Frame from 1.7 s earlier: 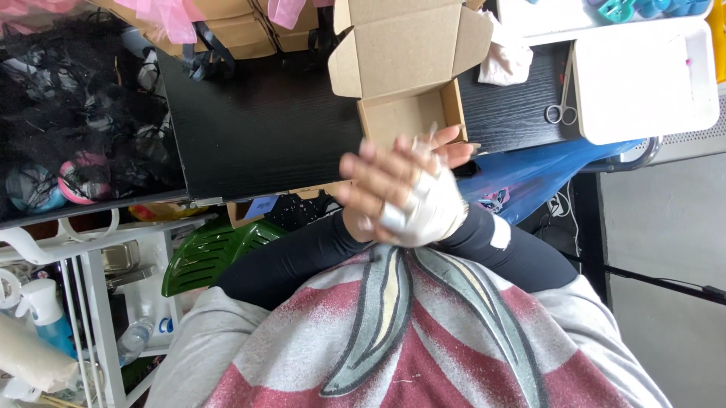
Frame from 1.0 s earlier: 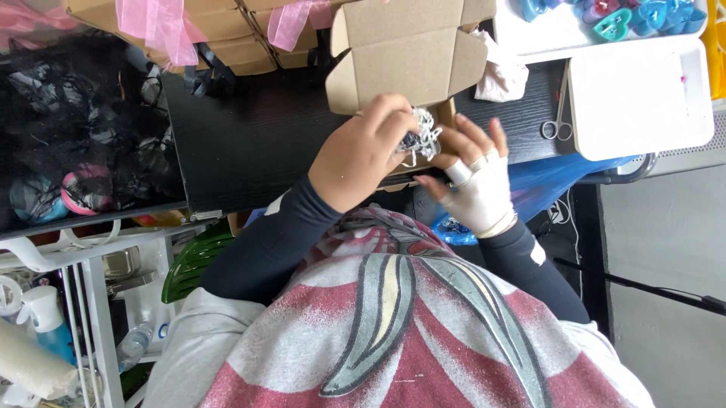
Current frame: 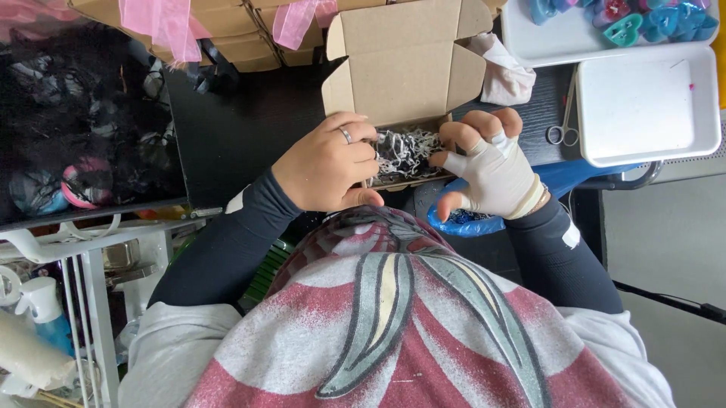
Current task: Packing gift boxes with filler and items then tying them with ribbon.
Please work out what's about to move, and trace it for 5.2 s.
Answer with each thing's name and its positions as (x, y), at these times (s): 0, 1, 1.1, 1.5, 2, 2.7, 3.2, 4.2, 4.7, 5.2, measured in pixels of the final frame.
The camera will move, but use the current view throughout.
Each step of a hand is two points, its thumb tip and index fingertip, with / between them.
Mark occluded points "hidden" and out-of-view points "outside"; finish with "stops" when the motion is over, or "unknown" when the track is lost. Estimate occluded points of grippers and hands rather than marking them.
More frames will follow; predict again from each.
white wiping cloth: (506, 75) (506, 75) (506, 75) (506, 75) (506, 75) (506, 75) (512, 98) (610, 44) (573, 89) (483, 195)
teal heart candle: (623, 31) (623, 31) (623, 31) (623, 31) (623, 31) (623, 31) (623, 31) (625, 26) (488, 143) (408, 182)
left hand: (387, 206)/(368, 169) (395, 201)/(374, 166) (394, 200)/(375, 166) (386, 194)/(369, 166) (383, 196)/(372, 163) (398, 193)/(383, 165) (396, 200)/(399, 164) (392, 181)/(386, 144) (405, 161)/(407, 137) (396, 194)/(404, 145)
right hand: (430, 221)/(436, 157) (404, 205)/(424, 148) (406, 206)/(427, 148) (423, 196)/(447, 164) (407, 186)/(416, 175) (490, 119)/(508, 112) (531, 104)/(519, 80) (597, 35)/(631, 47) (468, 166)/(489, 134) (465, 226)/(453, 138)

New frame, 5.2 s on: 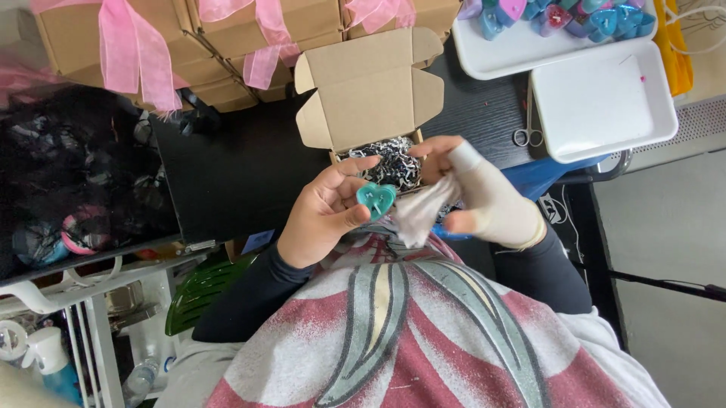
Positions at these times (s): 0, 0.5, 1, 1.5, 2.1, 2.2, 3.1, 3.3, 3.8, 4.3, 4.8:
white wiping cloth: (422, 210) (388, 186) (383, 218) (403, 185) (408, 201) (407, 207) (502, 53) (509, 53) (420, 189) (421, 193) (399, 189)
teal heart candle: (375, 199) (376, 210) (359, 183) (383, 206) (386, 210) (382, 212) (307, 178) (301, 174) stops
purple heart candle: (513, 7) (513, 7) (513, 7) (513, 7) (513, 7) (513, 7) (524, 6) (530, 7) (418, 151) (360, 179) (378, 210)
left hand: (369, 211)/(376, 163) (378, 223)/(358, 146) (368, 211)/(369, 168) (386, 240)/(387, 197) (405, 237)/(393, 188) (400, 234)/(386, 191) (320, 191)/(293, 168) (324, 193)/(290, 166) (349, 195)/(339, 160) (339, 184)/(369, 151) (357, 207)/(365, 150)
right hand: (431, 237)/(415, 154) (402, 218)/(382, 190) (377, 225)/(381, 206) (428, 211)/(387, 178) (412, 220)/(380, 213) (404, 224)/(383, 218) (509, 10)/(543, 13) (517, 9)/(548, 18) (408, 165)/(440, 147) (418, 190)/(415, 148) (387, 226)/(377, 190)

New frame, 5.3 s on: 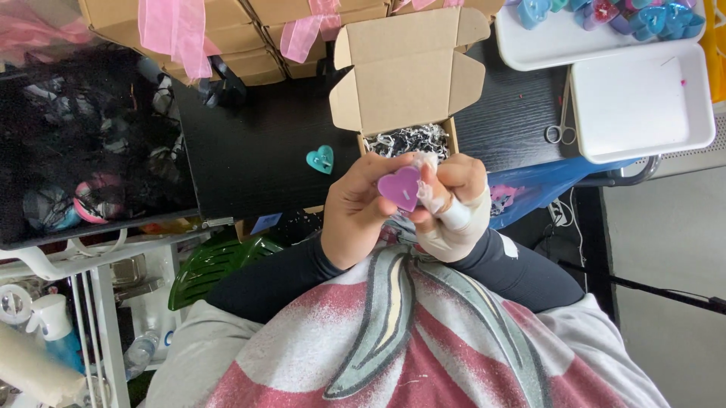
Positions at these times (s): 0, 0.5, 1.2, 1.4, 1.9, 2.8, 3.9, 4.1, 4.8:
white wiping cloth: (427, 181) (437, 153) (404, 200) (403, 218) (404, 241) (483, 102) (488, 111) stops
purple heart candle: (400, 188) (402, 205) (421, 229) (414, 229) (386, 213) (302, 184) (311, 179) stops
black organza pouch: hidden hidden hidden hidden hidden hidden hidden (137, 134) (111, 156)
left hand: (393, 206)/(410, 158) (392, 227)/(407, 175) (407, 282)/(432, 209) (408, 267)/(427, 207) (404, 247)/(398, 190) (320, 198)/(291, 173) (147, 131)/(106, 121) (139, 127)/(128, 133) (89, 150)/(103, 145)
right hand: (405, 202)/(413, 176) (453, 171)/(439, 150) (447, 234)/(394, 208) (444, 231)/(398, 224) (417, 219)/(408, 238) (507, 125)/(498, 114) (504, 145)/(491, 137) (506, 138)/(494, 129) (515, 136)/(502, 131)

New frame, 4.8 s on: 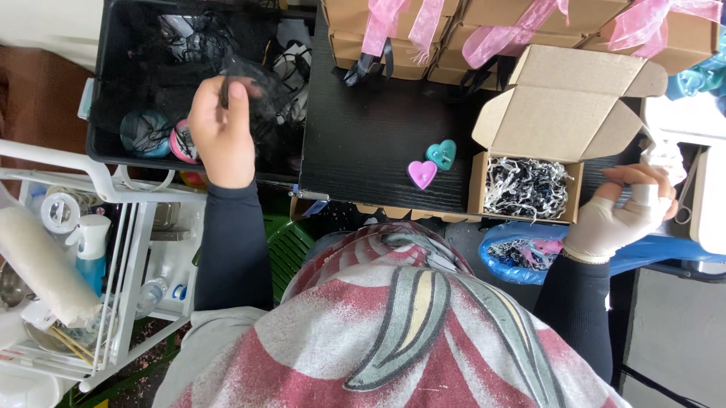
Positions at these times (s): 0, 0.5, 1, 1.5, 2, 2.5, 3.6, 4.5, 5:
black organza pouch: (255, 96) (338, 144) (401, 159) hidden hidden hidden hidden hidden hidden
black organza pouch: hidden hidden hidden hidden hidden (306, 78) (411, 202) (436, 211) (410, 220)
left hand: (243, 85)/(250, 84) (310, 102)/(320, 109) (381, 138)/(378, 146) (290, 102)/(284, 98) (241, 20)/(228, 13) (300, 62)/(283, 64) (413, 175)/(398, 175) (390, 220)/(397, 147) (409, 255)/(429, 157)
right hand: (609, 195)/(599, 187) (554, 204)/(558, 205) (414, 198)/(430, 185) (490, 200)/(501, 198) (501, 197)/(511, 202) (492, 194)/(502, 198) (411, 255)/(443, 203) (426, 222)/(452, 204) (434, 231)/(436, 232)

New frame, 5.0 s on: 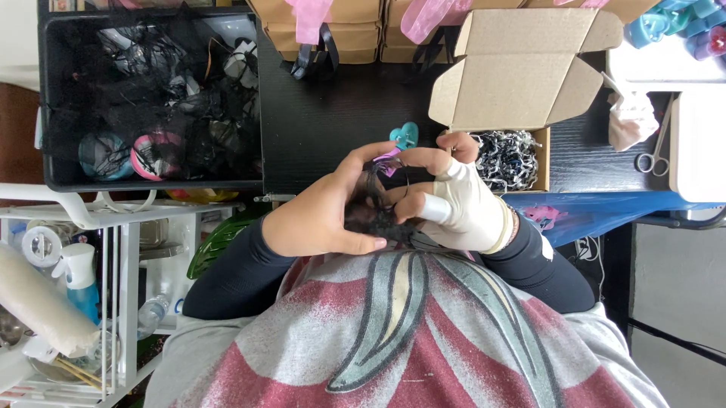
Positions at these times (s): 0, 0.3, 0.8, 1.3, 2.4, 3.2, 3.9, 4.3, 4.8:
purple heart candle: (387, 161) (387, 161) (384, 164) (380, 177) (353, 177) (365, 168) (379, 209) (408, 217) (419, 215)
black organza pouch: (380, 210) (348, 166) (336, 162) (356, 168) (365, 165) (373, 158) (407, 195) (444, 212) (453, 205)
left hand: (383, 247)/(392, 141) (356, 202)/(350, 140) (342, 189)/(324, 146) (360, 196)/(351, 149) (382, 182)/(366, 134) (390, 201)/(344, 111) (384, 219)/(378, 164) (409, 230)/(416, 185) (420, 226)/(427, 177)
right hand: (408, 218)/(407, 220) (419, 183)/(418, 167) (408, 164)/(376, 140) (378, 201)/(386, 153) (374, 171)/(369, 126) (391, 164)/(384, 128) (426, 214)/(420, 132) (470, 186)/(458, 140) (507, 163)/(508, 148)

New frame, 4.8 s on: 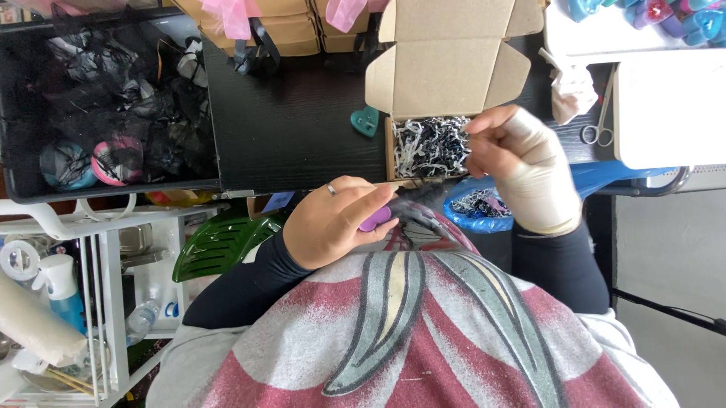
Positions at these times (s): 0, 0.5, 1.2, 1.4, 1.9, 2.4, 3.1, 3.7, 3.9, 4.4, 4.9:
teal heart candle: (364, 121) (364, 121) (364, 121) (364, 121) (364, 121) (336, 125) (381, 201) (409, 196) (408, 193) (400, 188) (406, 191)
purple heart candle: (374, 216) (396, 200) (441, 152) (411, 147) (389, 158) (339, 168) stops
black organza pouch: (395, 207) (406, 196) (450, 147) (415, 144) (391, 154) (341, 162) stops
left hand: (395, 223)/(387, 175) (411, 204)/(402, 163) (389, 181)/(325, 123) (373, 176)/(318, 124) (367, 172)/(334, 126) (347, 143)/(330, 103) (400, 240)/(372, 175) (122, 33)/(108, 19) (134, 39)/(124, 29) (139, 25)/(136, 21) (159, 48)/(139, 29)
right hand: (475, 152)/(474, 137) (398, 214)/(407, 156) (437, 168)/(436, 126) (411, 163)/(400, 132) (403, 163)/(398, 144) (410, 167)/(404, 134) (400, 223)/(372, 164) (419, 219)/(401, 178) (416, 215)/(399, 174) stops

